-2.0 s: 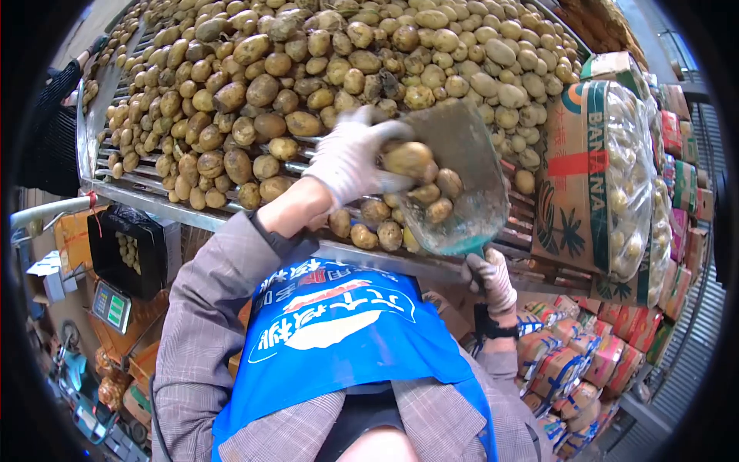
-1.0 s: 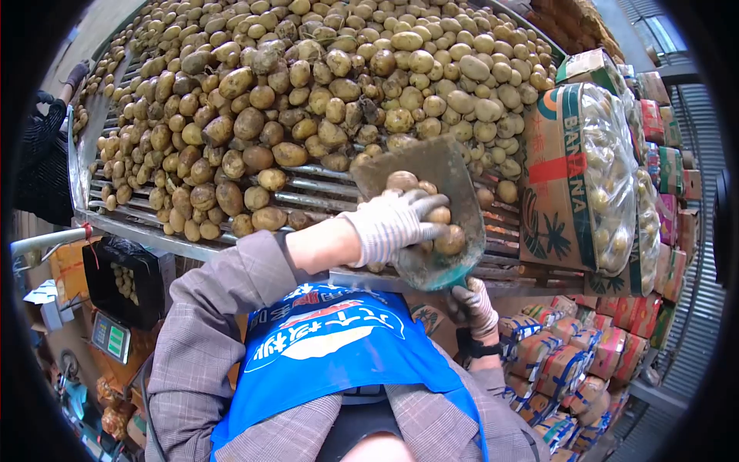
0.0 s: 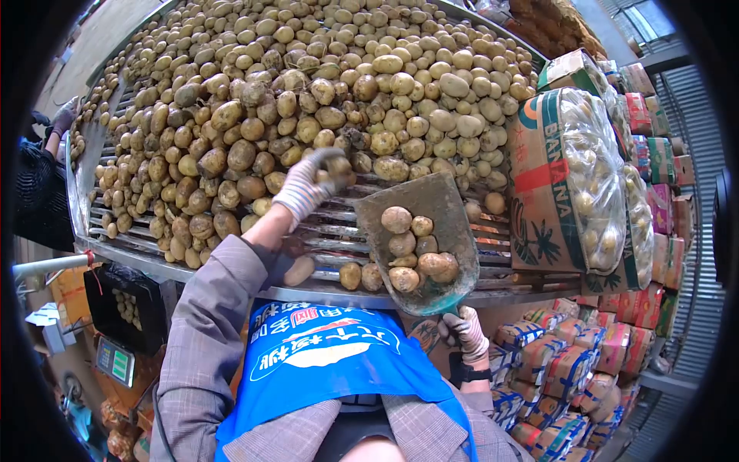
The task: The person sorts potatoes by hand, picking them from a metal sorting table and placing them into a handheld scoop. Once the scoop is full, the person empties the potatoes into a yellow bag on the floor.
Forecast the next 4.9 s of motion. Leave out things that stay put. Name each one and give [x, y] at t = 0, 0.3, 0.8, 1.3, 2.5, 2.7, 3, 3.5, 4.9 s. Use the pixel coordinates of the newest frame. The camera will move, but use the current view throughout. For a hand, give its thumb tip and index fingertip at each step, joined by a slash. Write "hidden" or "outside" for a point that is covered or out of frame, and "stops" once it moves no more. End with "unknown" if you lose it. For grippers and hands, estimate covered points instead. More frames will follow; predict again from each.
green metal scoop: [420, 243] [407, 228] [410, 225] [416, 231] [367, 230] [367, 230] [366, 222] [364, 213] [358, 217]
round tan potato: [396, 219] [391, 214] [384, 206] [391, 208] [337, 216] [336, 218] hidden hidden hidden
blemished yellow potato: [403, 278] [389, 264] [400, 264] [405, 267] [367, 273] [365, 274] [352, 268] [352, 256] [356, 258]
oval tan potato: [338, 171] [354, 196] [377, 232] [385, 234] [336, 247] [334, 247] hidden hidden [323, 230]
left hand: [348, 185]/[350, 160] [391, 235]/[417, 205] [339, 201]/[337, 169] [324, 196]/[340, 171] [282, 167]/[275, 153] [287, 168]/[281, 151] [339, 237]/[353, 183] [307, 204]/[311, 164] [281, 204]/[277, 196]
right hand: [445, 313]/[444, 326] [437, 299]/[436, 310] [444, 295]/[445, 305] [447, 300]/[448, 309] [415, 297]/[418, 299] [414, 298]/[417, 303] [404, 292]/[406, 297] [397, 280]/[406, 294] [408, 285]/[412, 291]

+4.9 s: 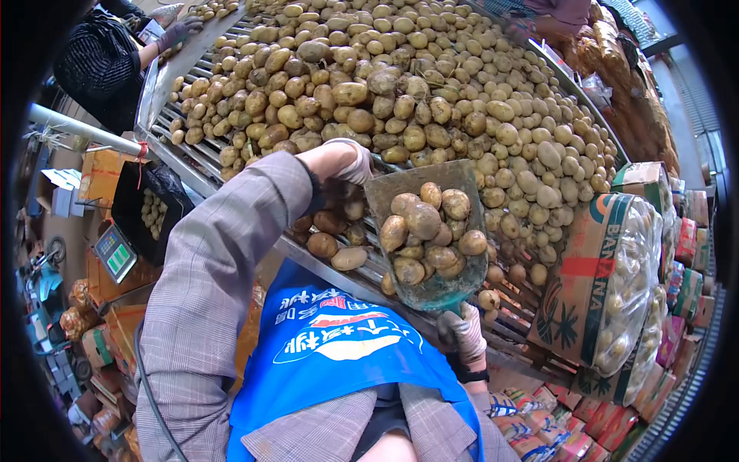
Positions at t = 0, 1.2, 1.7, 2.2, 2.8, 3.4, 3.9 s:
green metal scoop: [430, 236] [201, 326] [198, 370] [173, 301] [393, 217] [382, 220] [375, 227]
brown potato: hidden hidden hidden hidden hidden [405, 219] [388, 232]
left hand: [364, 192]/[360, 183] [205, 366]/[208, 366] [207, 384]/[218, 376] [172, 325]/[173, 324] [308, 206]/[300, 170] [296, 186]/[317, 158] [321, 162]/[321, 141]
right hand: [447, 314]/[447, 321] [240, 341]/[246, 339] [217, 386]/[223, 380] [224, 341]/[223, 317] [427, 294]/[427, 295] [423, 296]/[423, 298] [418, 301]/[418, 307]

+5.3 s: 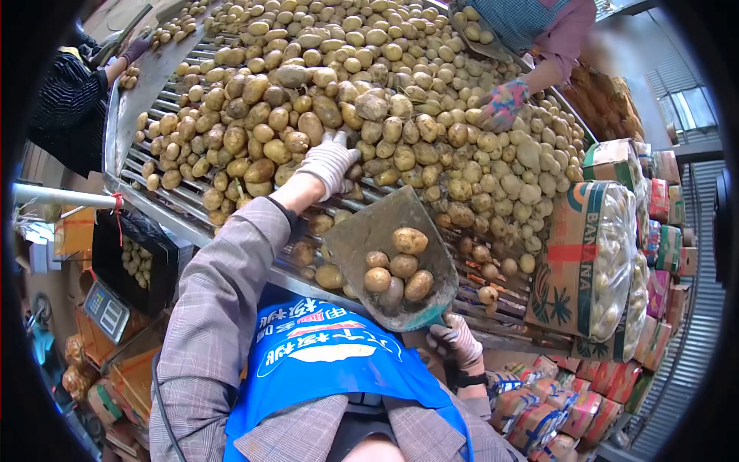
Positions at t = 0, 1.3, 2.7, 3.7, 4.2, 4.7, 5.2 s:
green metal scoop: [393, 259] [394, 256] [386, 235] [407, 264] [414, 256] [373, 238] [336, 233]
oval brown potato: [418, 285] [418, 284] [408, 267] hidden hidden hidden hidden
large knobby pale potato: hidden hidden hidden [418, 219] [429, 212] [380, 193] [325, 193]
left hand: [346, 185]/[353, 158] [386, 200]/[402, 168] [391, 125]/[415, 115] [367, 224]/[397, 188] [248, 229]/[250, 194] [292, 167]/[297, 127] [317, 164]/[309, 135]
right hand: [433, 327]/[431, 332] [427, 326]/[428, 334] [414, 313]/[410, 313] [424, 335]/[420, 346] [427, 332]/[424, 336] [399, 320]/[398, 325] [372, 308]/[376, 311]

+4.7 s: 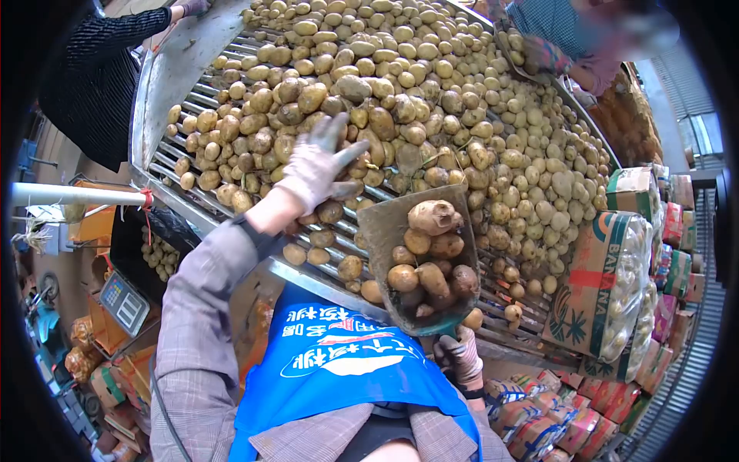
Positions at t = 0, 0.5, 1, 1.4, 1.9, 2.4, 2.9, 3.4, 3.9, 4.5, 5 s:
green metal scoop: [423, 259] [388, 251] [367, 240] [351, 231] [354, 229] [329, 244] [242, 396] [250, 408] [215, 404] [396, 243] [371, 237]
large knobby pale potato: [433, 216] [379, 212] [364, 203] [352, 196] [352, 191] [295, 222] [228, 410] hidden hidden hidden hidden
handful of potatoes: hidden hidden hidden [313, 93] [318, 107] [216, 244] [230, 426] hidden hidden hidden hidden
left hand: [350, 184]/[360, 145] [385, 189]/[379, 159] [359, 268]/[391, 227] [310, 142]/[330, 97] [316, 128]/[328, 88] [216, 263]/[212, 220] [232, 428]/[223, 417] [263, 421]/[278, 410] [240, 408]/[249, 401] [300, 211]/[295, 181] [317, 200]/[318, 177]
right hand: [443, 337]/[440, 341] [420, 325]/[421, 328] [398, 312]/[396, 306] [381, 312]/[381, 302] [383, 309]/[381, 302] [394, 310]/[389, 301] [282, 393]/[283, 387] [274, 413]/[280, 409] [258, 411]/[252, 398] [426, 316]/[425, 313] [403, 310]/[407, 310]

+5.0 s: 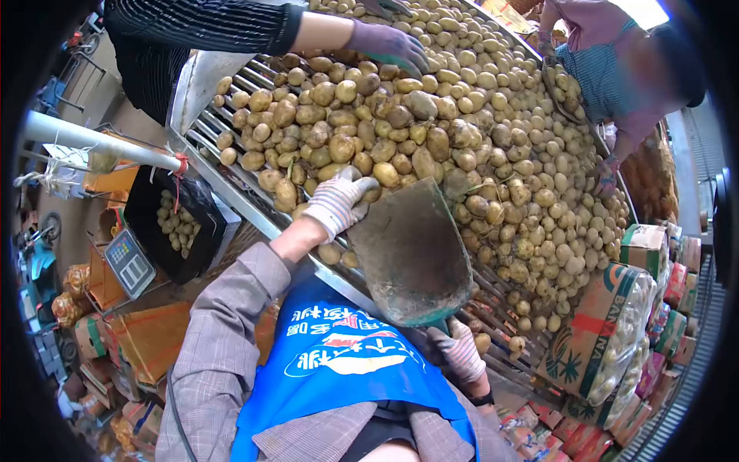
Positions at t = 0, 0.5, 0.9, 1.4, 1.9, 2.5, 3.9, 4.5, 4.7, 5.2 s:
green metal scoop: [411, 252] [390, 245] [385, 241] [384, 233] [385, 225] [382, 220] [427, 281] [434, 286] [426, 287] [423, 299]
small oblong potato: hidden [410, 278] [373, 256] [370, 244] [372, 237] [373, 234] hidden hidden hidden hidden
long reddish potato: hidden hidden hidden hidden hidden hidden [444, 253] [452, 255] [442, 258] [441, 268]
long tan potato: hidden hidden hidden hidden hidden hidden hidden [419, 253] [400, 255] [401, 262]
left hand: [365, 206]/[371, 183] [334, 173]/[361, 143] [309, 161]/[336, 144] [353, 186]/[365, 151] [403, 146]/[423, 124] [401, 92]/[405, 80] [408, 175]/[437, 173] [407, 194]/[432, 199] [406, 201]/[426, 213] [433, 215]/[446, 209]
right hand: [430, 326]/[431, 327] [415, 321]/[413, 322] [408, 318]/[406, 315] [397, 312]/[396, 303] [401, 312]/[398, 306] [397, 303]/[395, 290] [426, 358]/[423, 362] [423, 360]/[417, 369] [416, 362]/[411, 369] [407, 370]/[400, 380]

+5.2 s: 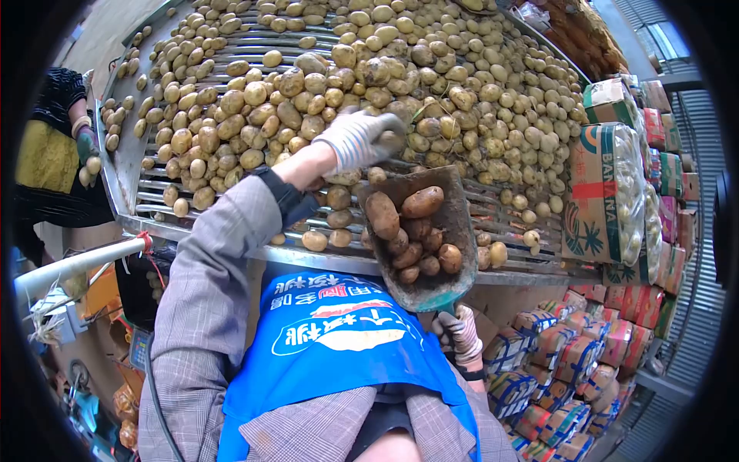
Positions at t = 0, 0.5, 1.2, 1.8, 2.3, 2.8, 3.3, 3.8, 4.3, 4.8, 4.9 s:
green metal scoop: [420, 238] [434, 232] [448, 241] [438, 224] [438, 219] [441, 226] [417, 196] stops
long reddish potato: [423, 201] [433, 195] [449, 210] [442, 201] [436, 194] [439, 194] [414, 183] [386, 172] [391, 175] [384, 176] [385, 176]
long tan potato: [382, 215] [393, 213] [412, 233] [405, 223] [400, 215] [401, 217] hidden hidden hidden hidden hidden
large yellow potato: hidden hidden [450, 292] [436, 279] [441, 274] [442, 276] [410, 254] [410, 257] [422, 256] stops
plump golden potato: hidden hidden hidden hidden hidden hidden hidden hidden [470, 118] [442, 191] [437, 183]
left hand: [389, 156]/[398, 144] [341, 176]/[361, 169] [348, 229]/[362, 195] [446, 244]/[471, 225] [428, 144]/[438, 117] [439, 127]/[430, 100] [414, 202]/[431, 161] [369, 162]/[357, 151] [372, 165]/[361, 156] [362, 166]/[358, 158] [363, 165]/[359, 157]
right hand: [440, 311]/[440, 324] [465, 301]/[462, 305] [484, 302]/[481, 307] [472, 291]/[468, 288] [474, 288]/[472, 292] [474, 291]/[470, 293] [455, 265]/[455, 269] [462, 243]/[456, 224] [462, 133]/[461, 109] [452, 132]/[464, 104] [456, 129]/[462, 109]

